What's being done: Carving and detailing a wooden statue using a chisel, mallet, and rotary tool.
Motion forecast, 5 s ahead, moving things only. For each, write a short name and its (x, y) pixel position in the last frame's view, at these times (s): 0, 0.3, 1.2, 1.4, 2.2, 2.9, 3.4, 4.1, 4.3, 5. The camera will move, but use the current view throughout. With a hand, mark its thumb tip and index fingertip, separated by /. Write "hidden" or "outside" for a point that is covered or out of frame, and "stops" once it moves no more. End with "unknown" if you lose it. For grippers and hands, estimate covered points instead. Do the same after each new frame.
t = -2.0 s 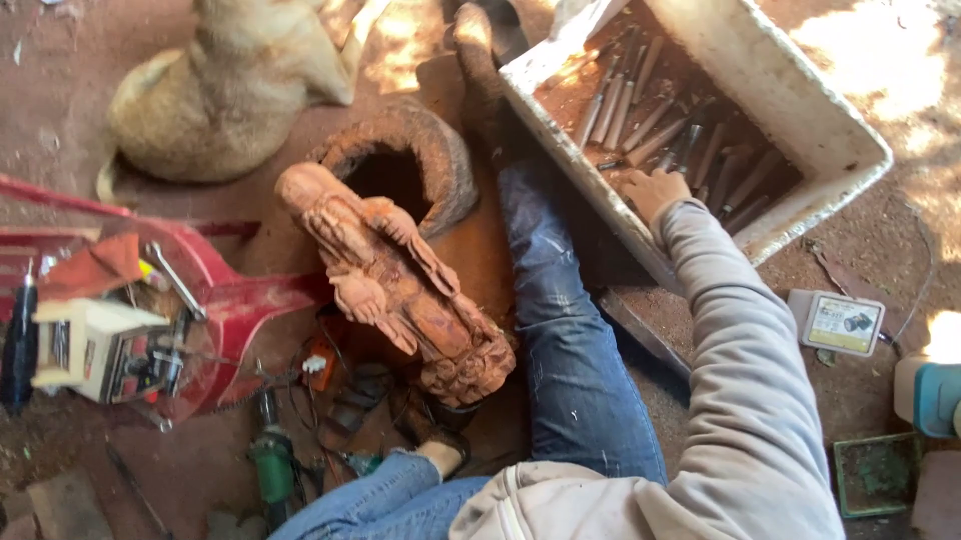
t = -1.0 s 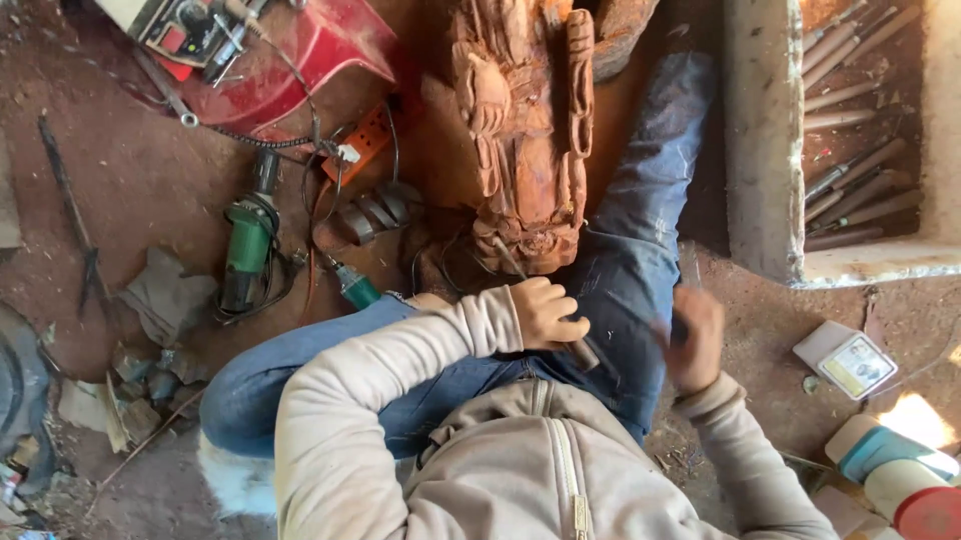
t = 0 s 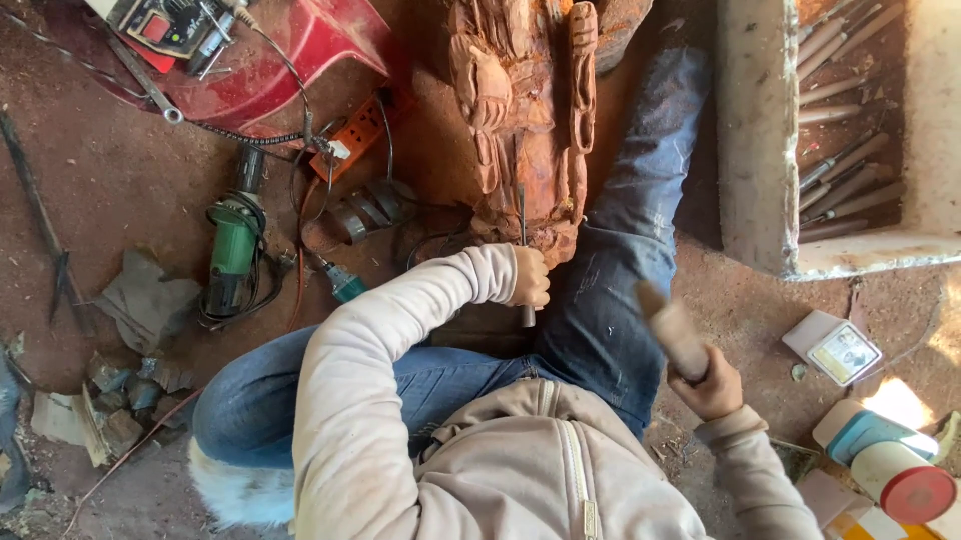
wood-handled chisel: (526, 258) (527, 256) (526, 231) (529, 257) (529, 252) (527, 244) (530, 248) (528, 250) (529, 249) (524, 226)
wooden club mallet: (683, 348) (648, 360) (652, 330) (651, 340) (659, 330) (644, 337) (642, 341) (645, 342) (654, 326) (648, 336)
left hand: (543, 300)/(534, 296) (546, 299)/(536, 294) (552, 272)/(542, 268) (552, 299)/(541, 295) (546, 297)/(537, 292) (545, 290)/(537, 286) (548, 293)/(540, 289) (546, 296)/(537, 292) (551, 294)/(540, 289) (550, 269)/(538, 265)
right hand: (667, 374)/(694, 346) (652, 359)/(646, 336) (644, 313)/(630, 312) (643, 324)/(628, 322) (650, 315)/(631, 310) (637, 320)/(625, 312) (639, 340)/(624, 315) (638, 337)/(628, 321) (643, 316)/(631, 301) (644, 323)/(631, 307)

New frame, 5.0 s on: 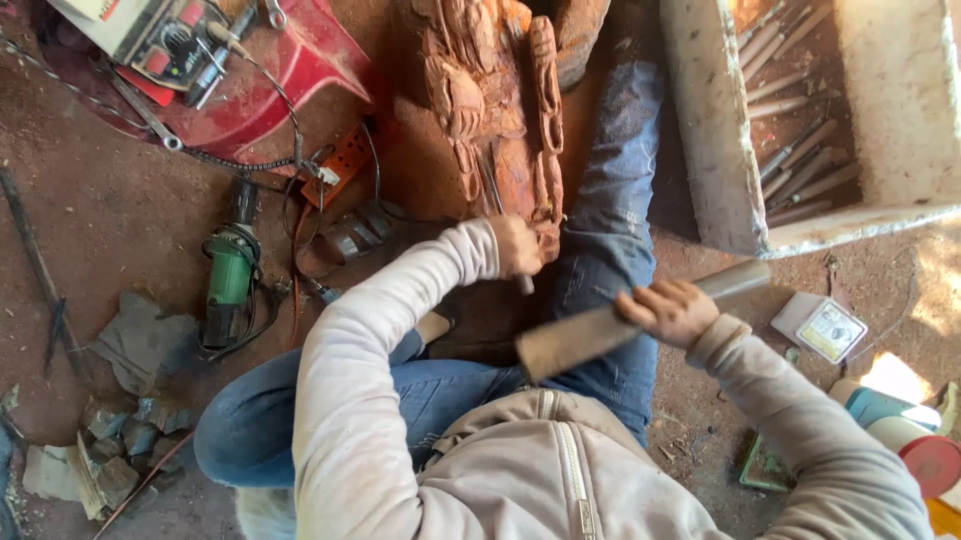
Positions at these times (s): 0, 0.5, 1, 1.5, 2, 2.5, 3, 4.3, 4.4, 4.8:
wood-handled chisel: (508, 228) (515, 252) (513, 247) (511, 241) (512, 251) (511, 250) (511, 241) (517, 270) stops
wooden club mallet: (638, 320) (630, 334) (638, 311) (630, 314) (627, 333) (636, 317) (633, 315) (628, 341) (629, 340) (641, 322)
left hand: (537, 266)/(525, 263) (539, 296)/(528, 291) (537, 291)/(527, 285) (539, 281)/(525, 277) (536, 293)/(524, 289) (528, 293)/(522, 286) (537, 287)/(526, 283) (534, 309)/(527, 309) stops
right hand: (631, 304)/(617, 291) (625, 325)/(605, 308) (627, 299)/(615, 288) (621, 303)/(607, 285) (618, 330)/(609, 305) (627, 308)/(617, 291) (621, 308)/(616, 286) (619, 342)/(611, 316) (621, 344)/(610, 317) (627, 310)/(616, 300)

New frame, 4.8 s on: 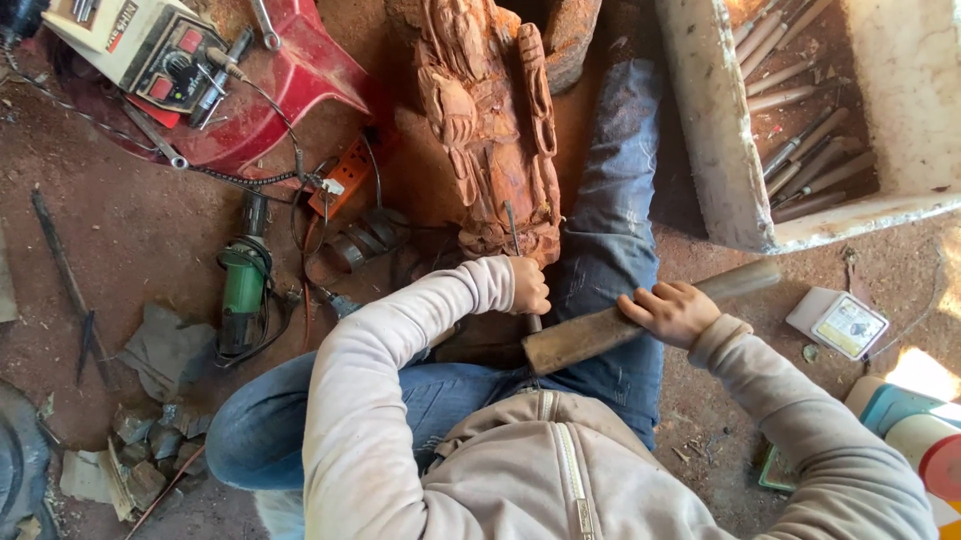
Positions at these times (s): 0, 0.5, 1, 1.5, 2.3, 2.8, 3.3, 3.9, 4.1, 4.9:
wood-handled chisel: (521, 267) (519, 264) (522, 273) (509, 231) (517, 245) (529, 248) (544, 236) (508, 210) (519, 203) (491, 202)
wooden club mallet: (646, 315) (640, 321) (635, 317) (683, 297) (673, 308) (654, 294) (639, 294) (631, 310) (626, 308) (558, 340)
left hand: (538, 306)/(536, 303) (539, 302)/(535, 300) (560, 294)/(545, 296) (525, 234)/(517, 165) (534, 260)/(536, 226) (588, 264)/(588, 254) (594, 286)/(589, 271) (550, 279)/(532, 256) (549, 284)/(543, 263) (510, 264)/(489, 256)
right hand: (631, 304)/(620, 294) (624, 311)/(614, 303) (639, 333)/(644, 294) (655, 310)/(674, 306) (647, 312)/(666, 310) (629, 317)/(656, 298) (618, 313)/(643, 301) (615, 340)/(640, 308) (611, 337)/(634, 304) (561, 362)/(559, 308)

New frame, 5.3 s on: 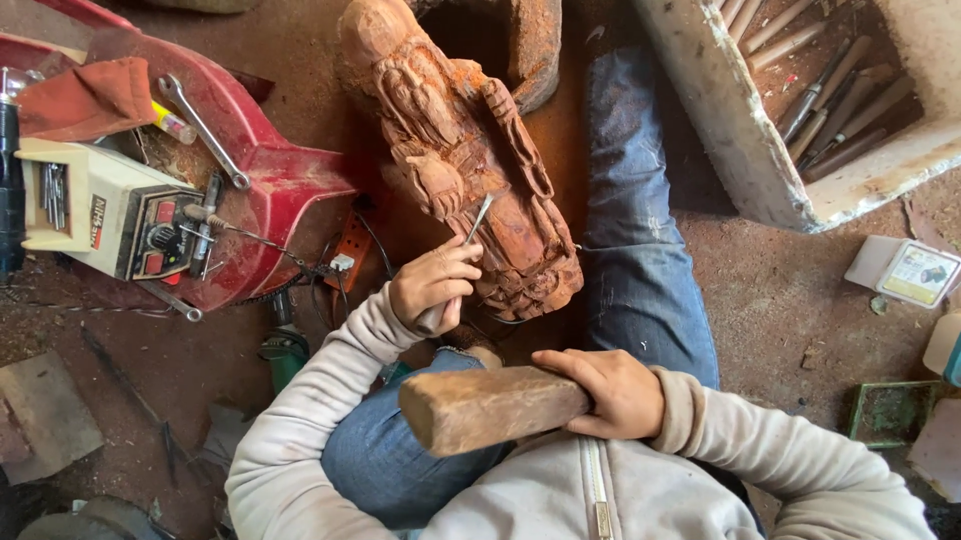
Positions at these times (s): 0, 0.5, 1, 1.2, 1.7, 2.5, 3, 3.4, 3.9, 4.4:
wooden club mallet: (548, 399) (529, 407) (518, 408) (517, 369) (507, 425) (521, 368) (516, 392) (513, 395) (513, 405) (523, 386)
left hand: (464, 295)/(468, 292) (455, 293)/(460, 291) (456, 280)/(461, 280) (462, 278)/(467, 278) (456, 281)/(461, 283) (462, 281)/(464, 280) (465, 285)/(465, 284) (464, 283)/(466, 284) (455, 277)/(458, 279) (462, 289)/(466, 286)
right hand: (559, 421)/(541, 354) (557, 428)/(527, 357) (547, 409)/(499, 379) (545, 380)/(505, 335) (538, 440)/(493, 419) (546, 389)/(488, 367) (543, 412)/(491, 396) (533, 423)/(492, 391) (544, 414)/(491, 418) (542, 418)/(504, 381)

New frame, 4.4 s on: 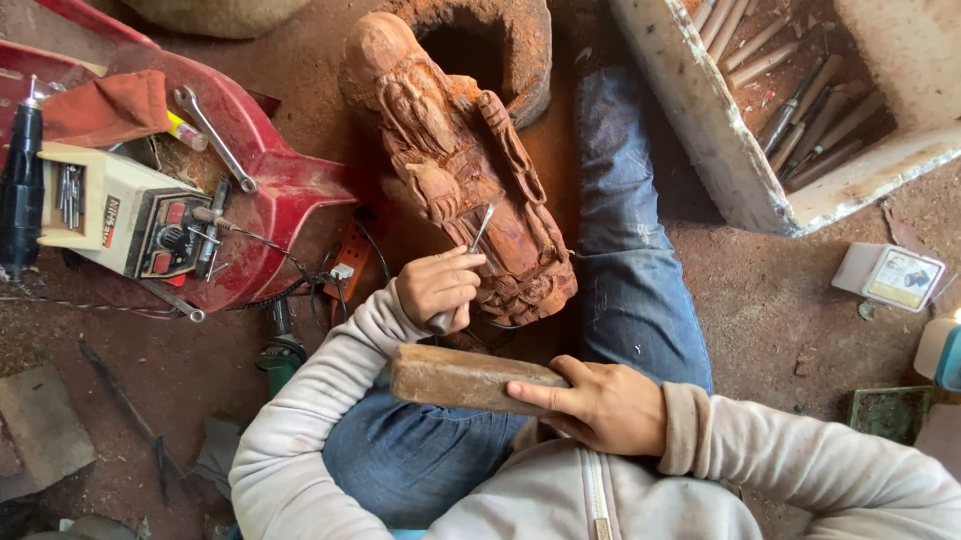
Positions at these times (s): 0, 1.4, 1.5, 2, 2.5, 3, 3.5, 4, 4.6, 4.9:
wood-handled chisel: (466, 266) (472, 252) (473, 249) (465, 258) (467, 256) (467, 253) (467, 254) (457, 268) (474, 256) (500, 289)
wooden club mallet: (529, 388) (535, 382) (529, 411) (526, 406) (526, 379) (531, 365) (524, 398) (595, 336) (702, 280) (692, 278)
left hand: (468, 295)/(472, 292) (477, 275)/(481, 275) (474, 274)/(481, 277) (470, 279)/(475, 278) (470, 276)/(475, 277) (467, 274)/(477, 274) (473, 276)/(476, 276) (465, 302)/(463, 299) (489, 265)/(471, 189) (508, 297)/(525, 245)
right hand: (547, 420)/(510, 382) (554, 405)/(515, 380) (558, 425)/(514, 418) (551, 423)/(518, 413) (538, 408)/(507, 372) (540, 397)/(506, 352) (554, 419)/(514, 391) (603, 373)/(600, 312) (685, 302)/(716, 262) (681, 299)/(706, 261)

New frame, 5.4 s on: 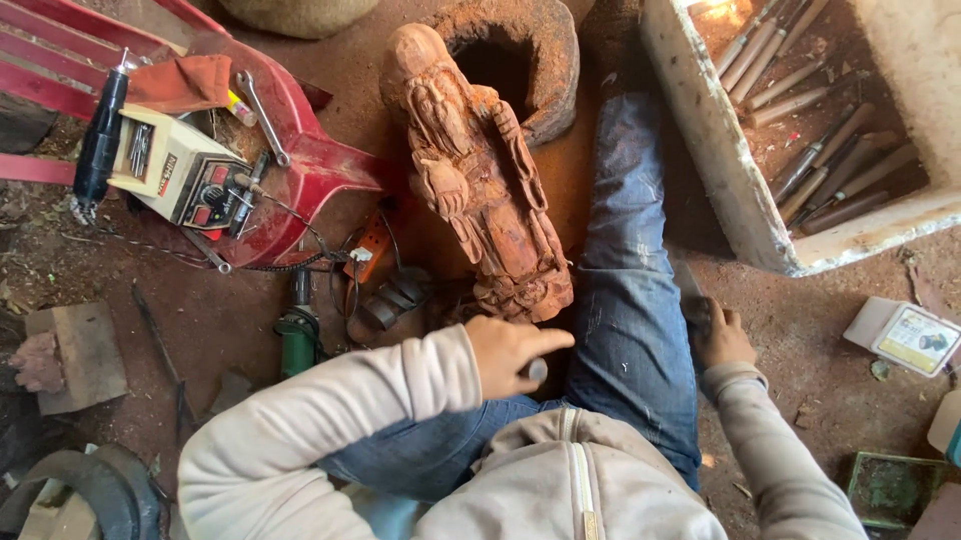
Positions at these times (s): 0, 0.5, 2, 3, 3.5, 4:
wood-handled chisel: (532, 369) (590, 321) hidden hidden hidden hidden
wooden club mallet: (697, 318) (721, 345) stops
teal rotary tool: hidden hidden (345, 450) (427, 369) (387, 391) (369, 288)
left hand: (537, 366)/(570, 336) (587, 393)/(620, 382) (525, 371)/(520, 355) (449, 372)/(413, 378) (423, 374)/(382, 369) (382, 331)/(354, 264)
right hand: (692, 331)/(709, 294) (596, 311)/(571, 313) unknown

